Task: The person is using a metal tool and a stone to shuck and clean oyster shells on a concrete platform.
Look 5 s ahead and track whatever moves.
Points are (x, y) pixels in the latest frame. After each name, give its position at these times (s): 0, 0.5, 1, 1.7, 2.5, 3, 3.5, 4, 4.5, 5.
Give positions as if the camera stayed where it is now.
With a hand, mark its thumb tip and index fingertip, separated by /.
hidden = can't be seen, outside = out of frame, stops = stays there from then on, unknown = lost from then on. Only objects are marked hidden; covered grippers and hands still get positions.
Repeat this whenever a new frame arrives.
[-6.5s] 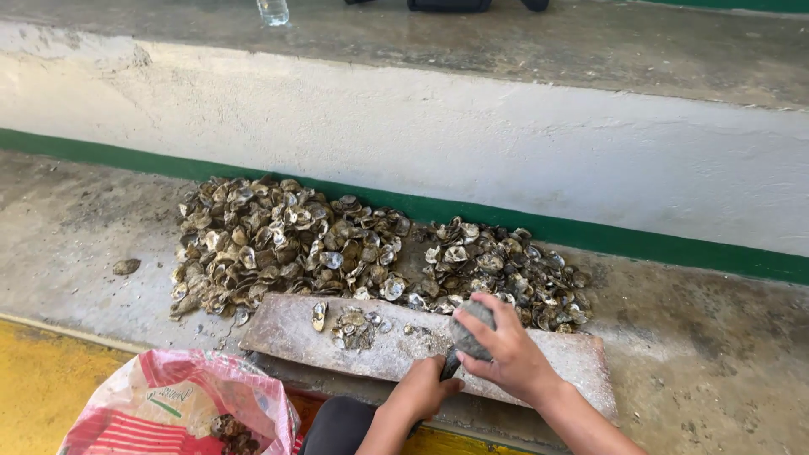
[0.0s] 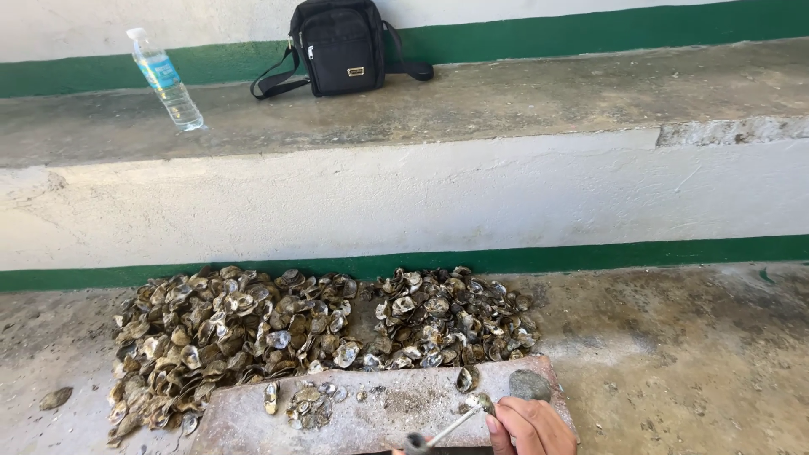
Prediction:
gray stone: (530, 385) (530, 385) (514, 388) (495, 391) (494, 395) (395, 374) (419, 374) (485, 378) (497, 374) (497, 374)
dark-handled metal spike tool: hidden hidden (425, 435) (420, 429) (417, 419) (412, 421) (415, 410) (373, 398) (358, 418) (359, 416)
dark oyster shell: (465, 379) (465, 379) (416, 375) (435, 391) stops
right hand: (489, 410)/(500, 406) (403, 403)/(401, 394) (430, 379)/(421, 347) (492, 402)/(509, 368) (484, 412)/(510, 370) (398, 410)/(404, 359) (419, 409)/(411, 359) (472, 391)/(492, 346) (433, 358)/(434, 357) (425, 364)/(422, 363)

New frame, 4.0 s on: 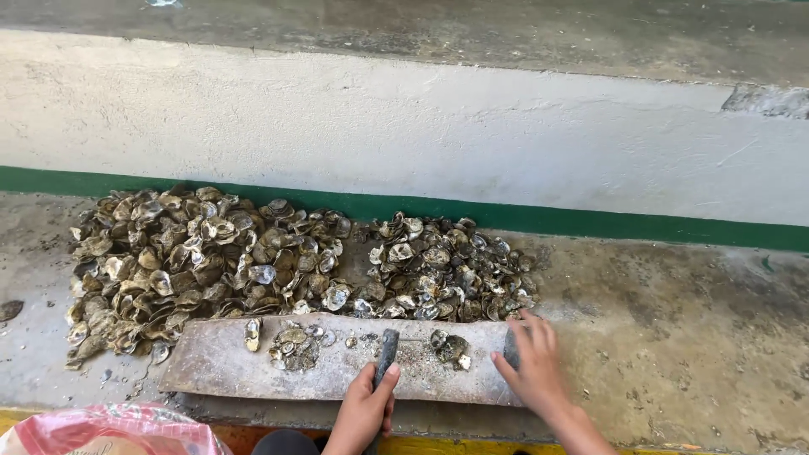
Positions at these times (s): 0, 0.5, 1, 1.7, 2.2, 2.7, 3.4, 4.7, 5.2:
gray stone: (512, 348) (524, 344) (524, 344) (524, 344) (524, 344) (524, 344) (524, 344) (515, 349) (425, 348)
dark-handled metal spike tool: (384, 358) (362, 374) (364, 373) (364, 373) (365, 372) (370, 370) (379, 366) (417, 362) (414, 372)
dark oyster shell: (451, 349) (451, 349) (451, 349) (424, 362) (441, 343) (441, 343) (430, 354) hidden hidden
left hand: (394, 370)/(392, 384) (364, 380)/(378, 387) (363, 374)/(380, 383) (362, 369)/(377, 382) (367, 370)/(383, 380) (370, 369)/(385, 382) (382, 371)/(393, 383) (420, 376)/(398, 381) (421, 386)/(400, 380)
right hand: (490, 357)/(518, 314) (449, 319)/(448, 317) (445, 327)/(439, 325) (420, 380)/(410, 344) (370, 334)/(365, 320) (451, 349)/(460, 344) (439, 370)/(446, 337) (500, 366)/(519, 326) (423, 385)/(411, 328)

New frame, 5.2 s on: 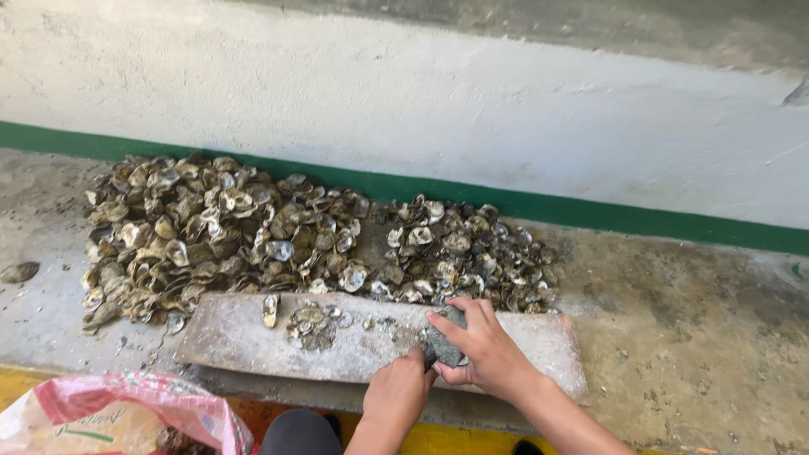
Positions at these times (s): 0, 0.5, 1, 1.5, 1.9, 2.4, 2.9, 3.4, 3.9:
gray stone: (445, 336) (513, 324) (528, 336) (543, 348) stops
dark-handled metal spike tool: (429, 358) (436, 352) (439, 340) (409, 343) (421, 378) (426, 398) (410, 395) (427, 405) (427, 391)
dark oyster shell: hidden hidden hidden (484, 332) (501, 370) (493, 388) (515, 384) (503, 376) (509, 366)
left hand: (435, 373)/(414, 366) (438, 371)/(414, 367) (445, 355)/(409, 348) (411, 337)/(418, 368) (418, 384)/(430, 406) (403, 367)/(442, 373) (389, 372)/(423, 378) (416, 386)/(442, 386) (419, 363)/(442, 383)
right hand: (440, 372)/(429, 314) (491, 344)/(508, 300) (484, 367)/(505, 323) (481, 366)/(501, 306) (480, 380)/(476, 379) (475, 397)/(482, 376) (493, 391)/(510, 358) (495, 383)/(503, 352) (507, 374)/(513, 347)

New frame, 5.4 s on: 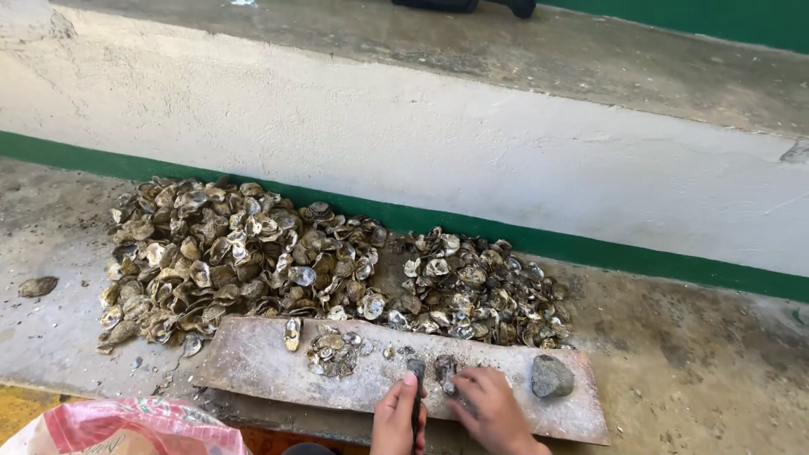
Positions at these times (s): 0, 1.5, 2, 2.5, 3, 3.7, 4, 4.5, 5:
gray stone: (551, 377) (501, 368) (469, 369) (454, 381) (537, 377) (555, 377) stops
dark-handled metal spike tool: (416, 389) (440, 393) (440, 411) (435, 413) (438, 388) (423, 384) (408, 388) (433, 403) (450, 394)
dark oyster shell: (445, 369) (435, 370) (435, 370) (435, 370) (435, 370) (451, 372) (497, 343) hidden hidden
left hand: (405, 376)/(422, 396) (447, 403)/(441, 422) (455, 420)/(454, 419) (452, 441)/(451, 423) (441, 382)/(431, 427) (418, 380)/(423, 419) (391, 367)/(415, 394) (426, 379)/(440, 414) (444, 379)/(458, 405)
right hand: (455, 397)/(457, 381) (484, 389)/(496, 340) (448, 405)/(456, 347) (444, 414)/(439, 359) (503, 393)/(534, 341) (447, 389)/(450, 357) (526, 339)/(480, 341) (289, 429)/(289, 403) (501, 318)/(509, 315)

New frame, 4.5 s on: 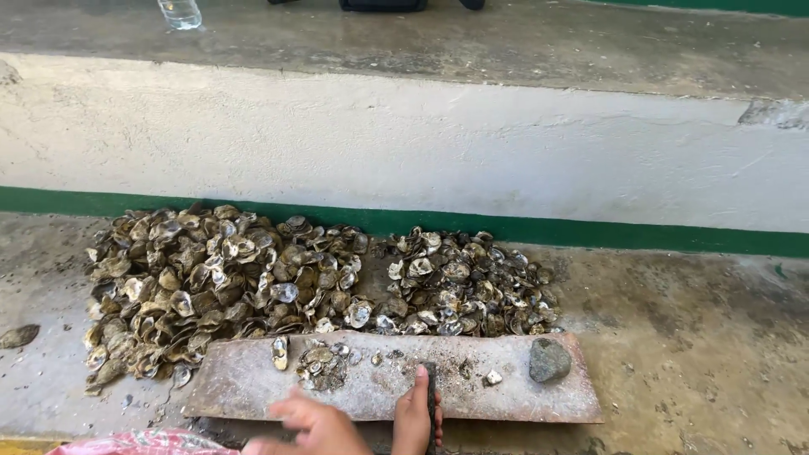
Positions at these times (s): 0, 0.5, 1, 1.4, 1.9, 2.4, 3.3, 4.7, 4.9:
gray stone: (549, 360) (549, 360) (549, 360) (549, 360) (540, 354) (532, 349) (450, 373) (549, 360) (549, 360)
dark-handled metal spike tool: (430, 394) (448, 384) (402, 369) (407, 374) (429, 367) (436, 372) (440, 390) (418, 389) (418, 387)
small oyster shell: hidden (497, 303) (439, 363) (436, 361) (445, 359) (445, 359) hidden (470, 354) (475, 350)
left hand: (421, 371)/(437, 404) (441, 371)/(457, 395) (394, 354)/(408, 365) (404, 362)/(417, 376) (428, 369)/(438, 375) (436, 374)/(444, 374) (455, 410)/(452, 371) (401, 357)/(428, 393) (400, 357)/(426, 395)
right hand: (281, 432)/(280, 407) (492, 304)/(499, 301) (446, 378)/(448, 373) (451, 358)/(462, 344) (501, 337)/(511, 321) (515, 363)/(531, 321) (444, 403)/(435, 350) (470, 374)/(466, 323) (472, 373)/(469, 327)

